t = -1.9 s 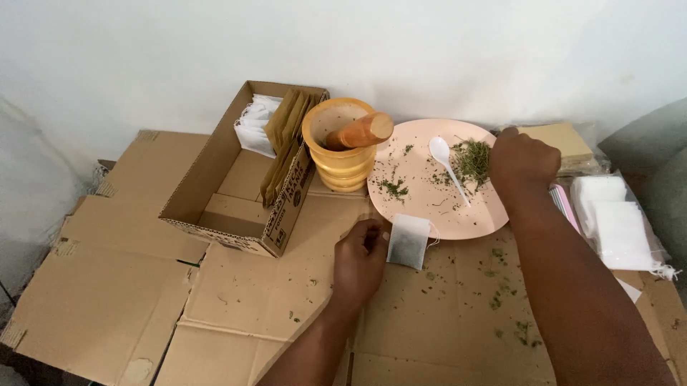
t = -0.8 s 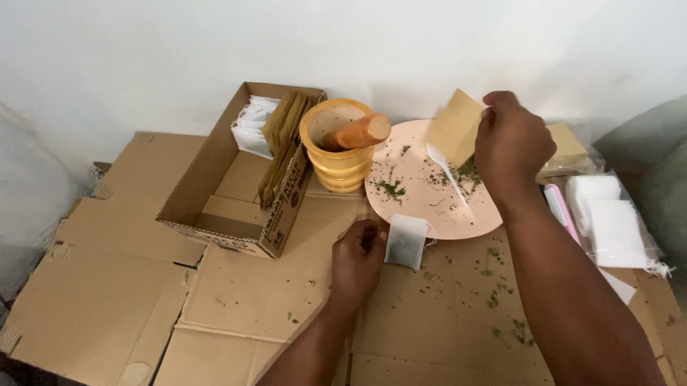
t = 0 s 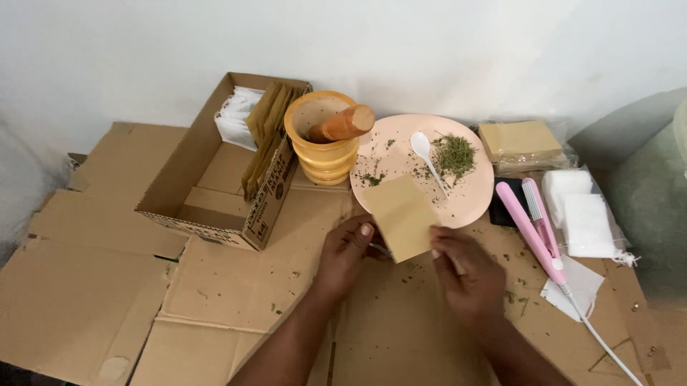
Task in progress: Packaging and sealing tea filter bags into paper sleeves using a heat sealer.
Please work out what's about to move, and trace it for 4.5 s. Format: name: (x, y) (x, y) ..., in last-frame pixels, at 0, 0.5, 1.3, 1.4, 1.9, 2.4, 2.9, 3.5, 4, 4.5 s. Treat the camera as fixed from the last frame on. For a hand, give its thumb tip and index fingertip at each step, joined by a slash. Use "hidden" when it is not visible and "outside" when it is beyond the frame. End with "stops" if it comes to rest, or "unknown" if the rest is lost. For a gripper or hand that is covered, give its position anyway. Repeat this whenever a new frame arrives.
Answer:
brown kraft paper sleeve: (403, 218) (387, 241) (391, 265) (391, 265) (390, 268) (391, 270) (394, 274) (395, 277) (396, 279) (391, 275)
left hand: (370, 225)/(387, 224) (367, 224)/(374, 215) (384, 239)/(392, 235) (384, 240)/(390, 235) (385, 239)/(392, 236) (385, 240)/(393, 242) (390, 247)/(395, 247) (391, 251)/(397, 250) (392, 255)/(397, 258) (387, 252)/(393, 251)
right hand: (434, 254)/(432, 243) (431, 257)/(437, 229) (424, 253)/(422, 234) (424, 253)/(423, 236) (417, 258)/(415, 245) (419, 259)/(420, 249) (419, 262)/(420, 254) (420, 261)/(420, 261) (420, 261)/(417, 262) (409, 273)/(401, 265)

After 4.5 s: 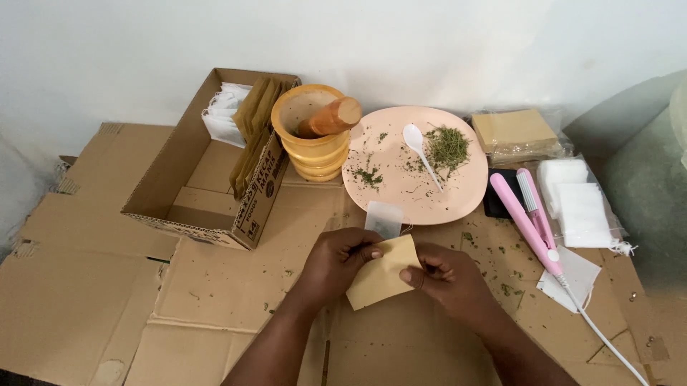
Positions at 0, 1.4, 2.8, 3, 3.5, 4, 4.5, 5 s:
brown kraft paper sleeve: (383, 272) (380, 285) (382, 263) (385, 265) (371, 248) (358, 238) (356, 237) (364, 243)
filled white tea filter bag: (383, 222) (383, 222) (383, 222) (383, 222) (383, 222) (383, 222) (386, 228) (413, 236)
left hand: (379, 249)/(385, 248) (376, 246)/(375, 249) (387, 296)/(390, 236) (389, 300)/(393, 238) (382, 276)/(375, 218) (370, 264)/(363, 210) (367, 263)/(360, 207) (377, 267)/(369, 213)
right hand: (402, 270)/(394, 262) (405, 287)/(388, 296) (419, 261)/(414, 289) (417, 262)/(389, 270) (427, 255)/(399, 244) (413, 227)/(415, 207) (398, 210)/(396, 205) (434, 223)/(435, 224)

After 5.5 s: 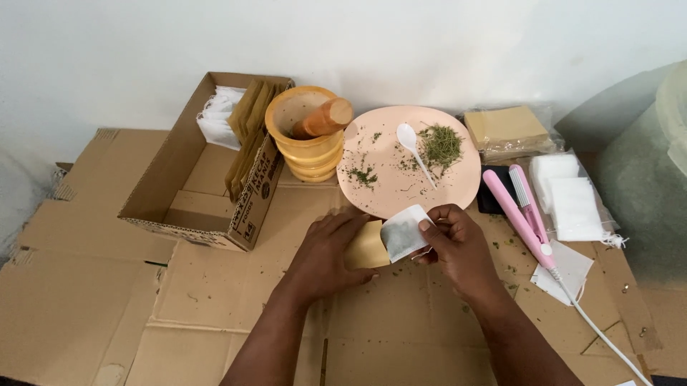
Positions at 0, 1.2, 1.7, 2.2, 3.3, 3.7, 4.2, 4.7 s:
brown kraft paper sleeve: (365, 246) (369, 250) (372, 250) (372, 251) (382, 262) stops
filled white tea filter bag: (406, 234) (406, 241) (406, 238) (402, 242) (411, 254) (412, 253) hidden hidden
left hand: (376, 276)/(370, 216) (380, 284)/(375, 217) (381, 284)/(374, 219) (381, 283)/(375, 219) (385, 293)/(388, 232) (390, 296)/(394, 235) (390, 294)/(394, 232) (383, 291)/(389, 230)
right hand: (422, 222)/(425, 222) (394, 249)/(403, 232) (393, 244)/(404, 238) (393, 255)/(399, 243) (386, 259)/(389, 242) (391, 270)/(391, 251) (380, 267)/(378, 243) (386, 267)/(380, 249)

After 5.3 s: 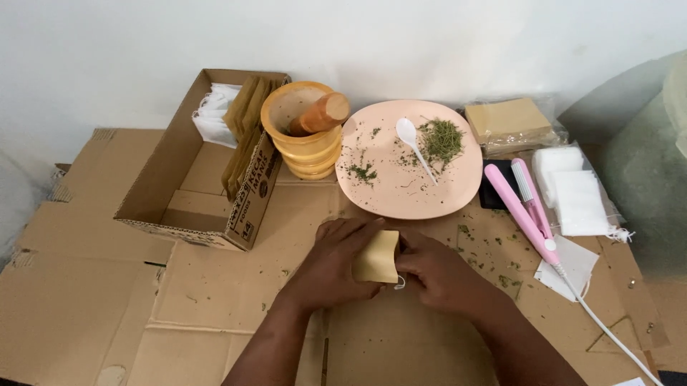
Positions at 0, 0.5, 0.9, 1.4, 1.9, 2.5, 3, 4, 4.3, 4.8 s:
brown kraft paper sleeve: (375, 257) (376, 261) (379, 240) (376, 249) (378, 259) (374, 238) (370, 241) (358, 224) (366, 229) (370, 225)
left hand: (378, 288)/(386, 221) (380, 301)/(388, 220) (347, 258)/(372, 211) (347, 259)/(375, 220) (352, 269)/(379, 234) (337, 227)/(339, 193) (335, 228)/(342, 195) (326, 221)/(327, 194) (335, 222)/(336, 196) (339, 224)/(344, 199)
right hand: (405, 274)/(397, 280) (404, 277)/(406, 282) (411, 256)/(405, 257) (395, 264)/(411, 265) (403, 275)/(399, 270) (398, 261)/(392, 249) (397, 269)/(404, 266) (389, 260)/(396, 249) (400, 240)/(410, 237) (417, 240)/(412, 234)

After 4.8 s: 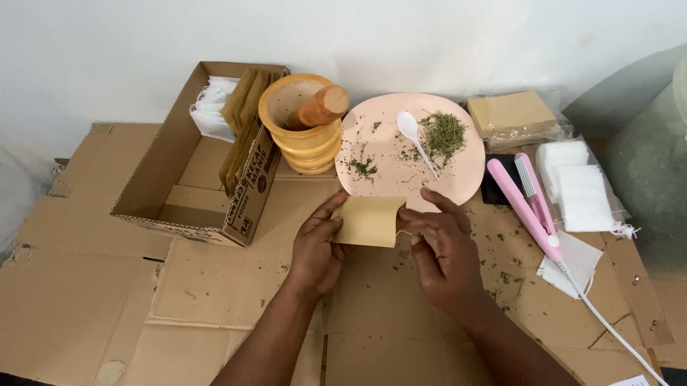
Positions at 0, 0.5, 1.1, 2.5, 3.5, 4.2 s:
left hand: (337, 220)/(342, 195) (334, 220)/(340, 197) (341, 223)/(348, 200) (339, 223)/(343, 197) (352, 220)/(346, 193) (348, 220)/(340, 192)
right hand: (415, 237)/(411, 230) (402, 241)/(408, 216) (411, 233)/(407, 230) (396, 257)/(396, 247) (381, 258)/(382, 238) (387, 238)/(398, 246)

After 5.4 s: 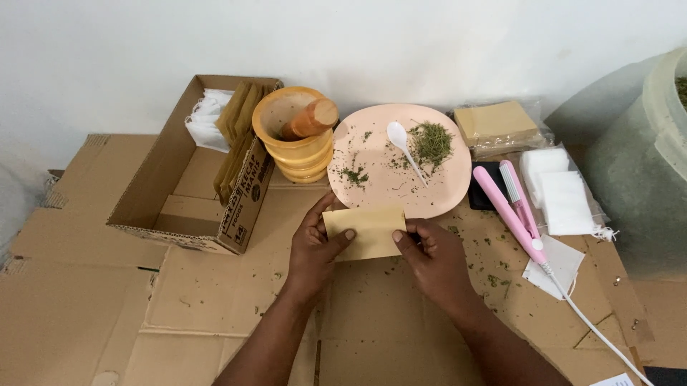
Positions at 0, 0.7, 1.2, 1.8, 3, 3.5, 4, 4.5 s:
brown kraft paper sleeve: (365, 234) (368, 233) (363, 269) (361, 289) (364, 284) (368, 272) stops
left hand: (353, 233)/(330, 192) (359, 235)/(348, 213) (359, 237)/(361, 226) (369, 245)/(370, 243) (364, 242)/(366, 246) (369, 243)/(368, 245) stops
right hand: (397, 228)/(392, 231) (402, 230)/(400, 229) (387, 253)/(384, 227) (377, 263)/(372, 232) (383, 247)/(384, 226) (395, 238)/(400, 223) stops

